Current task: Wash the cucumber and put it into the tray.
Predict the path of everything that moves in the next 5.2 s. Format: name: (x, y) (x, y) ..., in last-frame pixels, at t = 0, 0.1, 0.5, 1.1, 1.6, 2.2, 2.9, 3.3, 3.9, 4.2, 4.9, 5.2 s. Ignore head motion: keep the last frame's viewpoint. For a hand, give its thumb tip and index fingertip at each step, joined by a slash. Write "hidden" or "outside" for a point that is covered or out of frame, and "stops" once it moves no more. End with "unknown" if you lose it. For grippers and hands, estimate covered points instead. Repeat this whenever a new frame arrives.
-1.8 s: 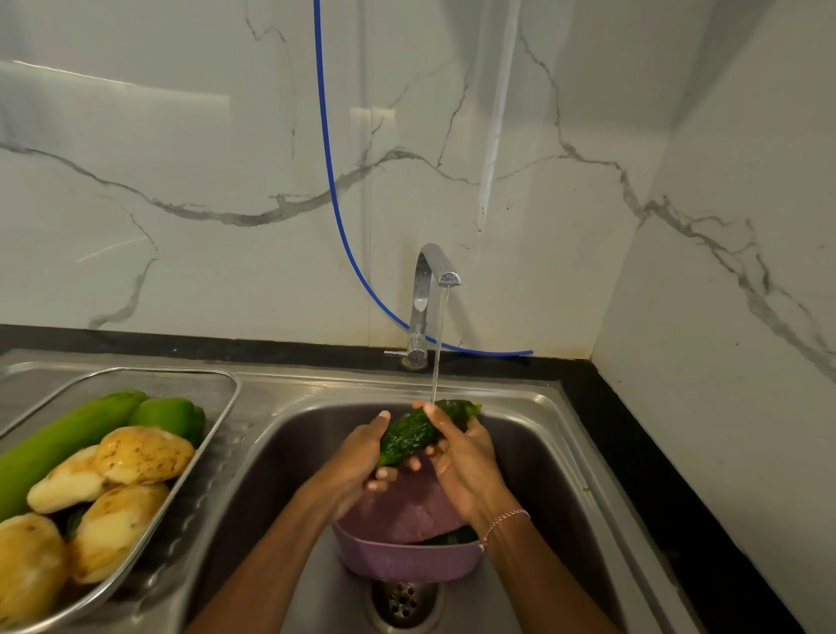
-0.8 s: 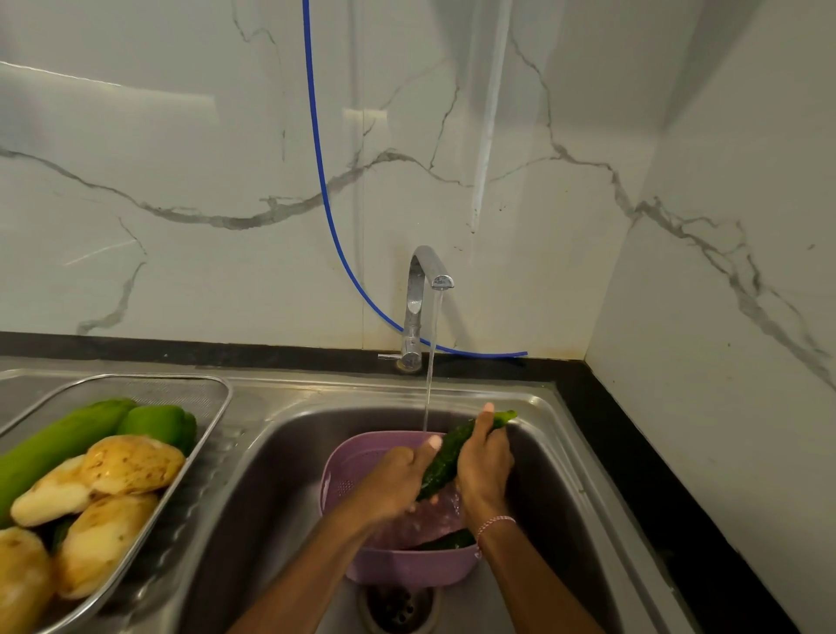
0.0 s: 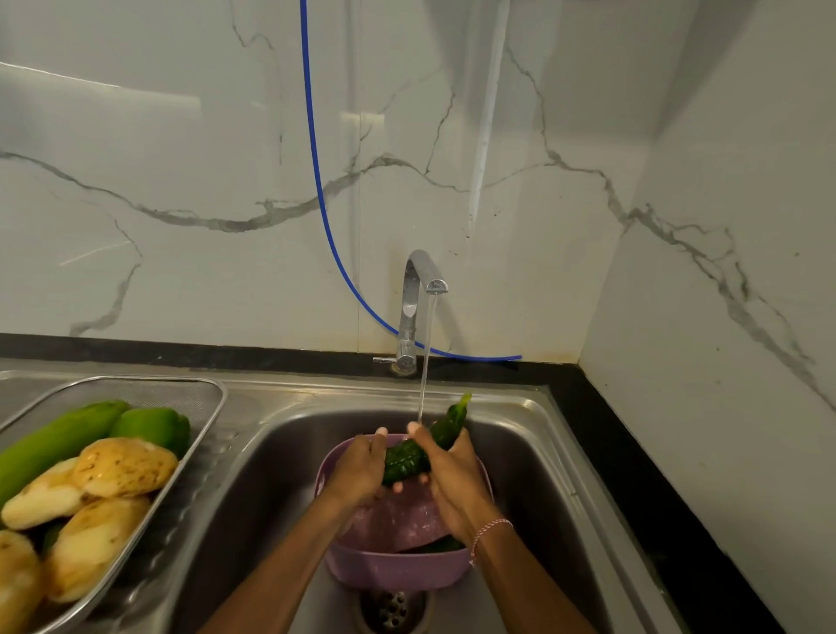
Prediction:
bumpy dark green cucumber: (431, 444) (433, 436) (437, 445) (406, 432) (390, 429) (382, 428) (369, 424) (372, 435) (382, 430) (392, 437) (382, 437) (382, 440)
left hand: (379, 427)/(398, 451) (382, 425)/(402, 449) (409, 424)/(411, 445) (391, 418)/(373, 399) (391, 415)/(364, 404) (380, 421)/(364, 404) (363, 411)/(338, 404) (364, 418)/(345, 400) (376, 410)/(356, 421) (382, 415)/(377, 438) (352, 422)/(357, 441) (351, 424)/(356, 443)
right hand: (409, 429)/(427, 421) (397, 439)/(431, 411) (462, 405)/(438, 415) (423, 421)/(410, 430) (391, 443)/(404, 447) (384, 464)/(406, 433) (401, 438)/(404, 422) (391, 447)/(398, 471) (408, 428)/(418, 417) (405, 422)/(419, 422) (401, 418)/(410, 417) (405, 420)/(407, 424)

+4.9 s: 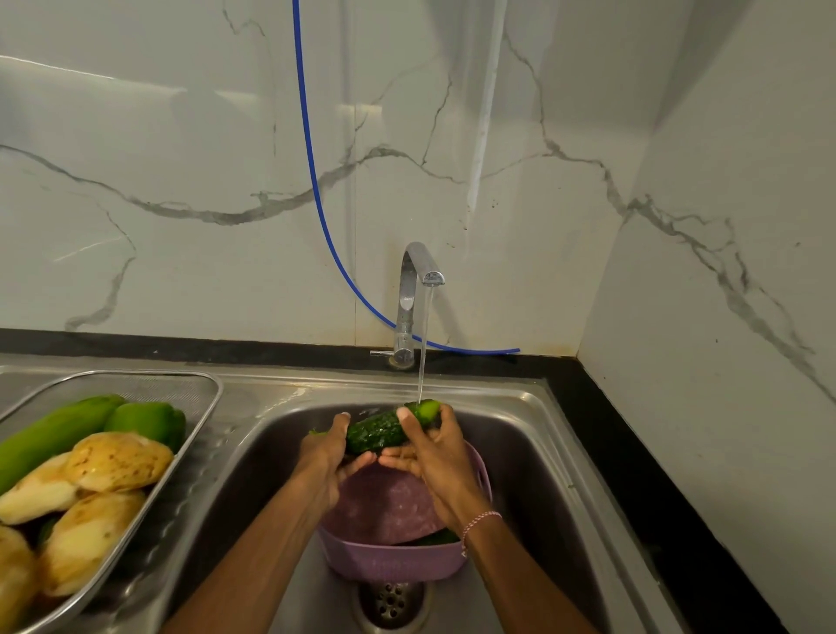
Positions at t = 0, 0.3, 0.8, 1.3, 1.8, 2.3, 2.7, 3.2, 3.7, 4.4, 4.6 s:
bumpy dark green cucumber: (379, 430) (380, 433) (360, 448) (383, 441) (366, 393) (351, 369) (357, 364) (357, 345) (357, 365) outside outside
left hand: (349, 415)/(354, 434) (349, 417)/(354, 437) (355, 402)/(350, 399) (379, 422)/(376, 399) (357, 401)/(344, 358) (332, 394)/(322, 353) (336, 397)/(331, 356) (333, 401)/(333, 362) (317, 399)/(328, 377) outside outside
right hand: (398, 411)/(408, 411) (402, 413)/(405, 417) (378, 479)/(384, 466) (372, 484)/(388, 448) (351, 435)/(375, 387) (343, 411)/(366, 363) (343, 404)/(371, 351) (338, 381)/(373, 327) (340, 409)/(373, 350) (95, 382)/(15, 357) outside

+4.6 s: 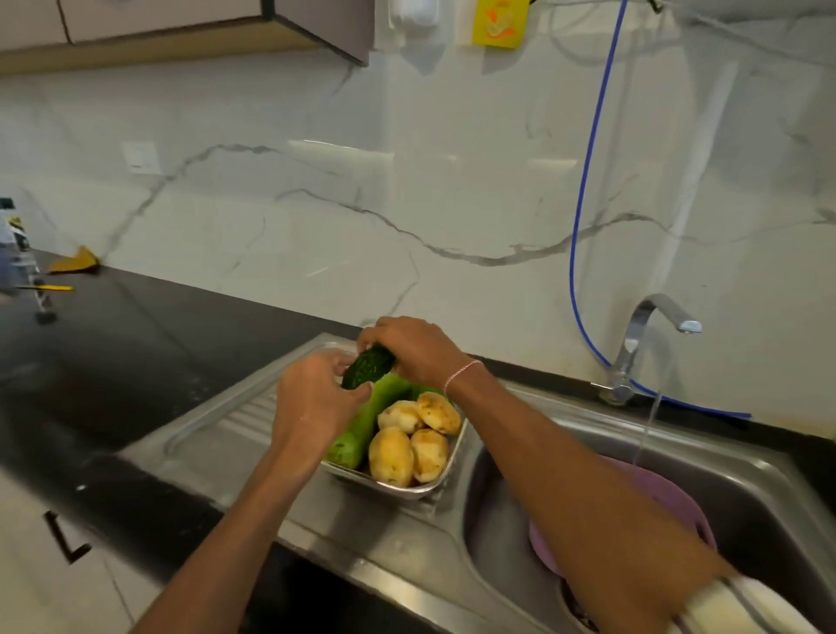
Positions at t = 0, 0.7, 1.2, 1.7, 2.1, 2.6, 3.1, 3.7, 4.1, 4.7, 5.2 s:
bumpy dark green cucumber: (370, 366) (404, 392) stops
smooth dark green cucumber: (672, 566) (672, 566) (672, 566) (638, 519) (616, 488) (625, 479) (623, 452) (641, 444) (662, 460) (655, 459) (658, 453)
left hand: (373, 379)/(360, 361) (422, 369)/(429, 367) (596, 527)/(592, 530) (595, 536)/(585, 539) (593, 515)/(589, 513) (603, 454)/(591, 445) (593, 435)/(582, 425) (611, 458)/(604, 430) (654, 493)/(647, 493) (643, 486)/(647, 481) (656, 461)/(632, 489)
right hand: (393, 362)/(363, 347) (496, 376)/(478, 372) (638, 547)/(628, 539) (619, 563)/(620, 570) (613, 517)/(617, 502) (612, 450)/(599, 470) (599, 459)/(603, 472) (652, 442)/(659, 431) (657, 430)/(655, 437) (639, 442)/(660, 434) (641, 431)/(636, 437)

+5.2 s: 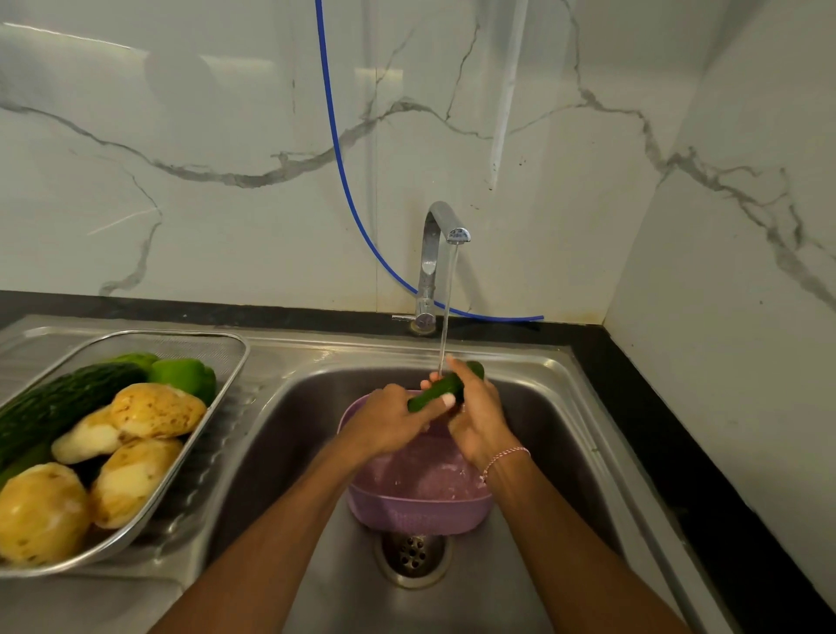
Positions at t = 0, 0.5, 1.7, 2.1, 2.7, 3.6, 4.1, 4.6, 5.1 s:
smooth dark green cucumber: (444, 388) (447, 408) (451, 426) (459, 428) (428, 419) (415, 402) (425, 401) (422, 391) (427, 396)
left hand: (450, 393)/(433, 427) (451, 394)/(432, 449) (420, 371)/(433, 385) (454, 384)/(428, 335) (439, 420)/(436, 387) (432, 405)/(420, 402) (429, 427)/(418, 403) (430, 409)/(413, 409) (444, 406)/(420, 401)
right hand: (440, 361)/(439, 367) (450, 352)/(442, 375) (415, 380)/(424, 425) (431, 357)/(430, 381) (452, 362)/(435, 352) (412, 379)/(421, 377) (443, 365)/(450, 382) (426, 373)/(435, 365) (439, 362)/(436, 377)

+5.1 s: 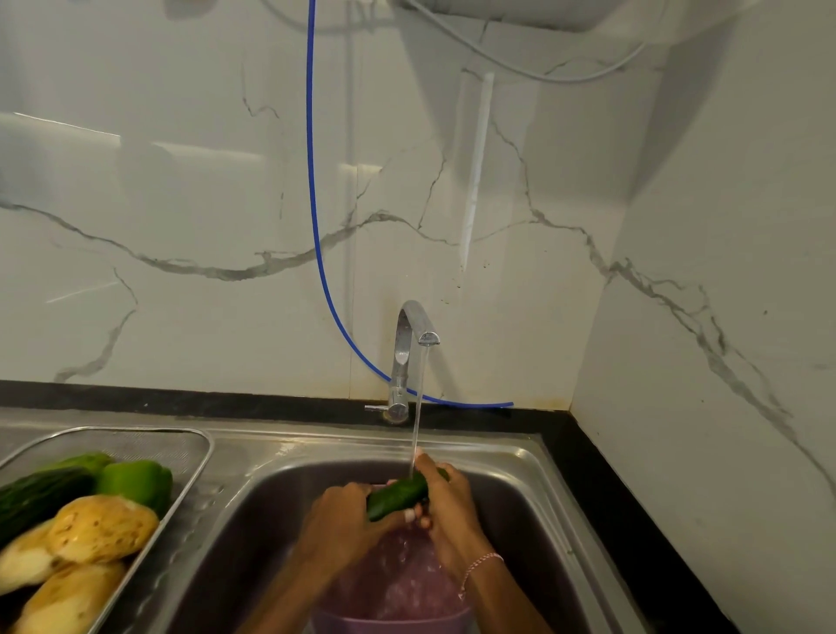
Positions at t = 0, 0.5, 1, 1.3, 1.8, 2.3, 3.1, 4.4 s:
smooth dark green cucumber: (400, 494) (410, 482) (393, 489) (387, 499) (374, 515) (384, 438) (226, 371) (67, 485)
left hand: (417, 507)/(392, 500) (404, 521)/(399, 479) (366, 466)/(384, 473) (353, 467)/(340, 515) (384, 502)/(376, 461) (362, 423)/(370, 412) (213, 435)/(200, 369) (11, 510)/(66, 493)
right hand: (411, 456)/(409, 472) (389, 469)/(400, 463) (368, 476)/(395, 451) (401, 472)/(407, 484) (366, 546)/(379, 534) (364, 452)/(386, 409) (222, 407)/(195, 344) (245, 451)/(233, 447)

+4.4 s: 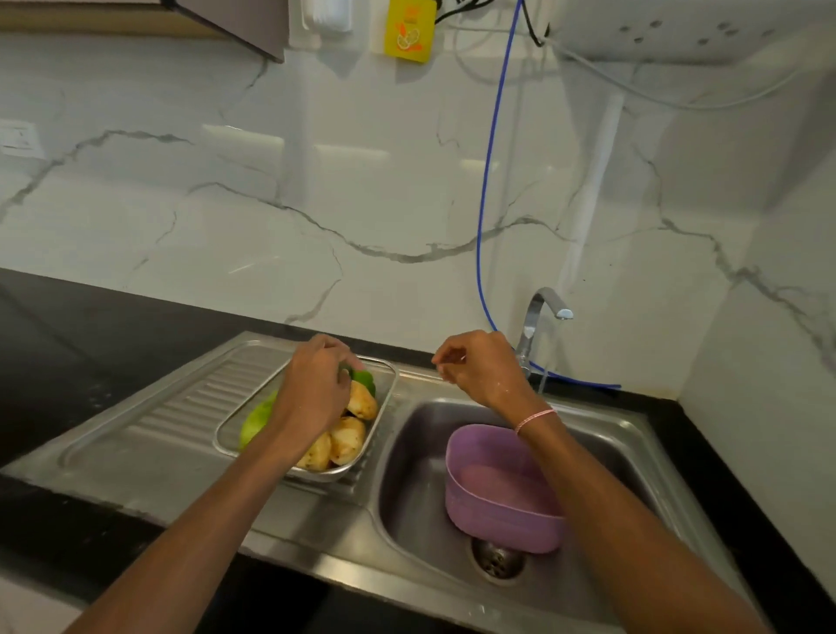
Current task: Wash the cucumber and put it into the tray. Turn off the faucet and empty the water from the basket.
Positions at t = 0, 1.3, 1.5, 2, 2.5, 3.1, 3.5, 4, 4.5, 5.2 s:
smooth dark green cucumber: (344, 373) (316, 388) stops
pink plastic basket: (506, 490) (506, 490) (506, 490) (515, 488) (508, 487) (520, 468) (533, 413) (533, 406) (530, 401) (557, 422)
left hand: (337, 374)/(359, 370) (481, 437)/(479, 431) (484, 435)/(480, 426) (485, 438)/(482, 429) (449, 456)/(445, 457) (456, 475)/(454, 458) (460, 451)/(458, 439) (462, 442)/(458, 429) (462, 442)/(454, 426) (491, 399)/(486, 383)
right hand: (444, 367)/(437, 364) (512, 373)/(523, 358) (511, 366)/(524, 368) (524, 372)/(527, 374) (580, 489)/(580, 485) (603, 501)/(602, 478) (606, 483)/(619, 470) (609, 444)/(611, 456) (600, 458)/(611, 455) (637, 418)/(640, 423)

